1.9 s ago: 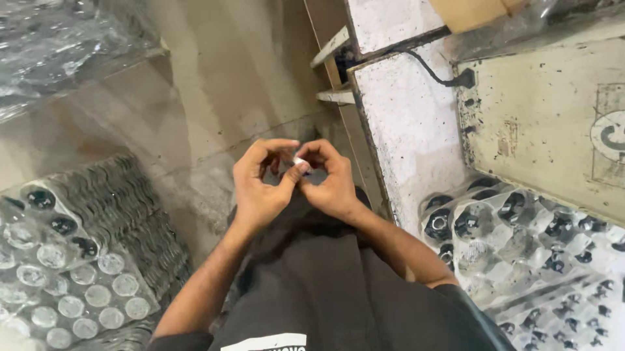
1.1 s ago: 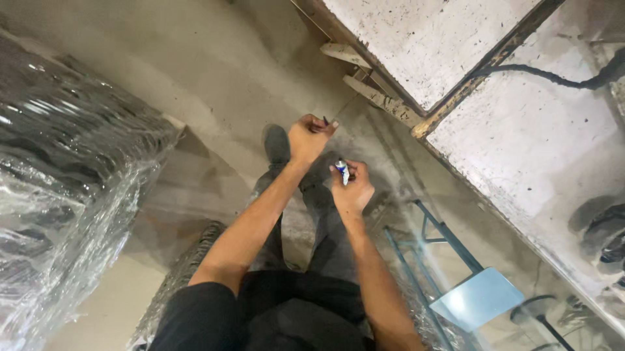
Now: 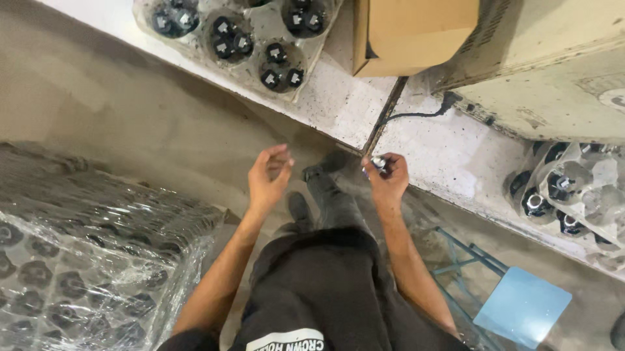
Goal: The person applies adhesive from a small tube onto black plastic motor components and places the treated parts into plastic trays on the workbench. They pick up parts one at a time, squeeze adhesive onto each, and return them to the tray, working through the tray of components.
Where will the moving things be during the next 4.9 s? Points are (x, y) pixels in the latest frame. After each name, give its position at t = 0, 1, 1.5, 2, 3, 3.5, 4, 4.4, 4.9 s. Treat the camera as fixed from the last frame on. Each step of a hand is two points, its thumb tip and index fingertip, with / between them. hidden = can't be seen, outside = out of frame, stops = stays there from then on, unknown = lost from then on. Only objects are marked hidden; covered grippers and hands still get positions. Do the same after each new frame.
small white and blue adhesive tube: (379, 164) (386, 133) (383, 131) stops
brown cardboard box: (414, 35) (441, 43) (457, 47) (445, 62) stops
small clear plastic bag: hidden hidden hidden (392, 6) (381, 25) stops
right hand: (367, 162)/(382, 158) (372, 122)/(397, 133) (396, 56)/(405, 46) (383, 58)/(391, 50) (401, 42)/(403, 43) (395, 47)/(401, 42) (424, 32)/(428, 28) (412, 35)/(415, 29) (448, 24)/(449, 23)

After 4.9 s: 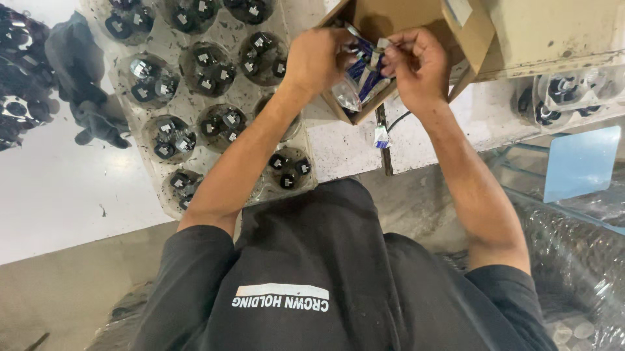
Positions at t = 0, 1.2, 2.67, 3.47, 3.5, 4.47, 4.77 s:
clear plastic nozzle tip: hidden (256, 158) (212, 264) (100, 267) (100, 266) (151, 249) (212, 251)
dark grey cloth: (83, 83) (83, 83) hidden (137, 73) (139, 67) (329, 101) (320, 137)
left hand: (350, 61)/(350, 35) (248, 165)/(244, 159) (207, 267)/(201, 267) (96, 272)/(91, 269) (96, 270)/(91, 268) (147, 251)/(141, 249) (206, 251)/(202, 246)
right hand: (391, 49)/(390, 46) (324, 164)/(321, 167) (227, 264)/(213, 258) (156, 55)/(154, 47) (161, 47)/(161, 43) (334, 117)/(330, 110) (321, 168)/(325, 162)

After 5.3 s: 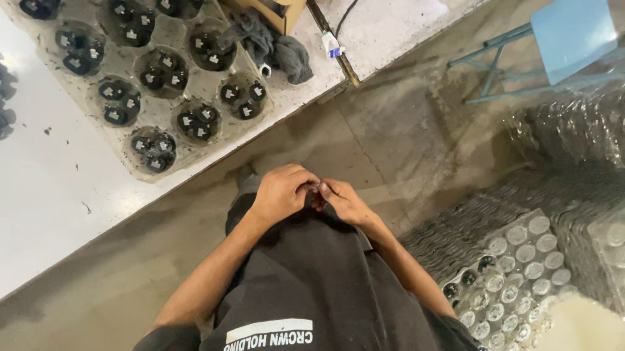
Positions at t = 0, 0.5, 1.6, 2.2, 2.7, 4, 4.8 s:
clear plastic nozzle tip: (315, 186) (334, 155) (322, 51) (384, 26) (531, 39) outside outside
left hand: (307, 185)/(312, 180) (329, 153)/(334, 146) (318, 48)/(314, 53) (386, 29)/(382, 26) (530, 42)/(527, 35) outside outside
right hand: (320, 184)/(313, 194) (340, 155)/(334, 167) (289, 54)/(289, 50) (398, 43)/(393, 37) (537, 68)/(534, 64) outside outside

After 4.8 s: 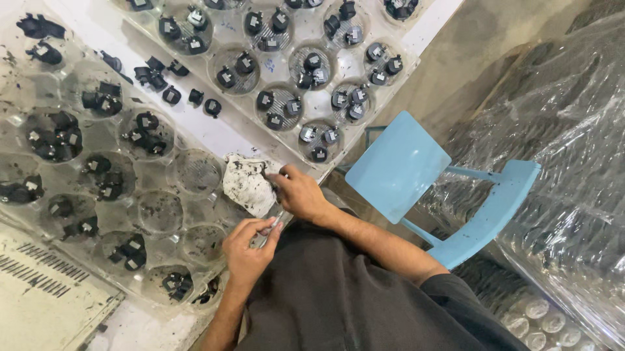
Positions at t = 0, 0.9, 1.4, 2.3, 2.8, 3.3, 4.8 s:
clear plastic nozzle tip: (276, 220) (244, 213) (258, 222) outside outside outside outside
stained white rag: (249, 184) (241, 142) (250, 142) (250, 142) hidden hidden hidden
left hand: (277, 225)/(271, 218) (252, 215)/(241, 217) (262, 230)/(254, 234) outside outside outside outside
right hand: (280, 187)/(269, 175) (251, 159)/(241, 148) (263, 213)/(246, 208) outside outside outside/(113, 344) outside

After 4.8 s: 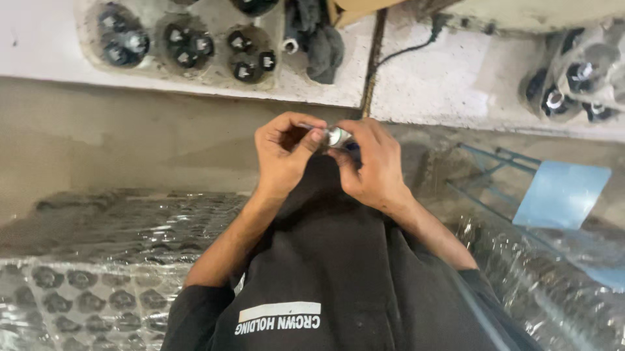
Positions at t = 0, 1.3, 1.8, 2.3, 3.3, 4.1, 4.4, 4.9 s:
small white and blue adhesive tube: (338, 137) (385, 295) (400, 304) (418, 301) (434, 207) (388, 164) (396, 146) (391, 147)
clear plastic nozzle tip: (311, 128) (366, 259) (371, 266) (390, 259) (405, 172) (376, 130) (373, 117) (360, 115)
left hand: (320, 130)/(319, 123) (368, 263)/(374, 264) (376, 267)/(380, 259) (398, 264)/(395, 249) (413, 181)/(409, 164) (377, 141)/(382, 110) (376, 128)/(376, 96) (366, 128)/(358, 97)
right hand: (333, 149)/(341, 127) (381, 282)/(370, 282) (387, 301)/(398, 292) (406, 295)/(421, 292) (417, 200)/(431, 194) (383, 155)/(371, 141) (384, 147)/(390, 134) (384, 150)/(399, 135)

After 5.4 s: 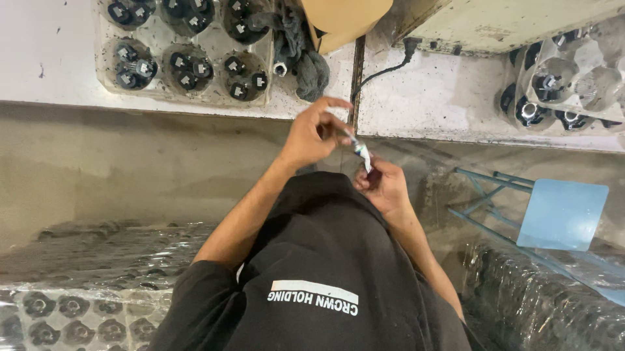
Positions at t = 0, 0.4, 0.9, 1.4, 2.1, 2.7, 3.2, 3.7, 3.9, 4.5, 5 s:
small white and blue adhesive tube: (363, 155) (375, 158) (374, 163) (402, 167) (411, 179) (521, 194) (622, 203) outside outside outside outside
clear plastic nozzle tip: (350, 136) (368, 141) (367, 143) (400, 146) (412, 158) (518, 174) (621, 181) outside outside outside outside
dark grey cloth: (298, 54) (300, 47) (302, 50) (362, 117) (396, 11) (468, 39) hidden hidden hidden hidden hidden
left hand: (345, 141)/(343, 107) (308, 69)/(295, 61) (308, 63)/(295, 47) (355, 136)/(350, 122) (403, 37)/(395, 16) (533, 190)/(532, 163) (605, 186)/(606, 161) outside outside outside outside
right hand: (375, 159)/(366, 157) (385, 163)/(377, 159) (383, 168)/(376, 166) (411, 172)/(404, 170) (421, 186)/(413, 181) (514, 196)/(508, 190) outside outside outside outside outside

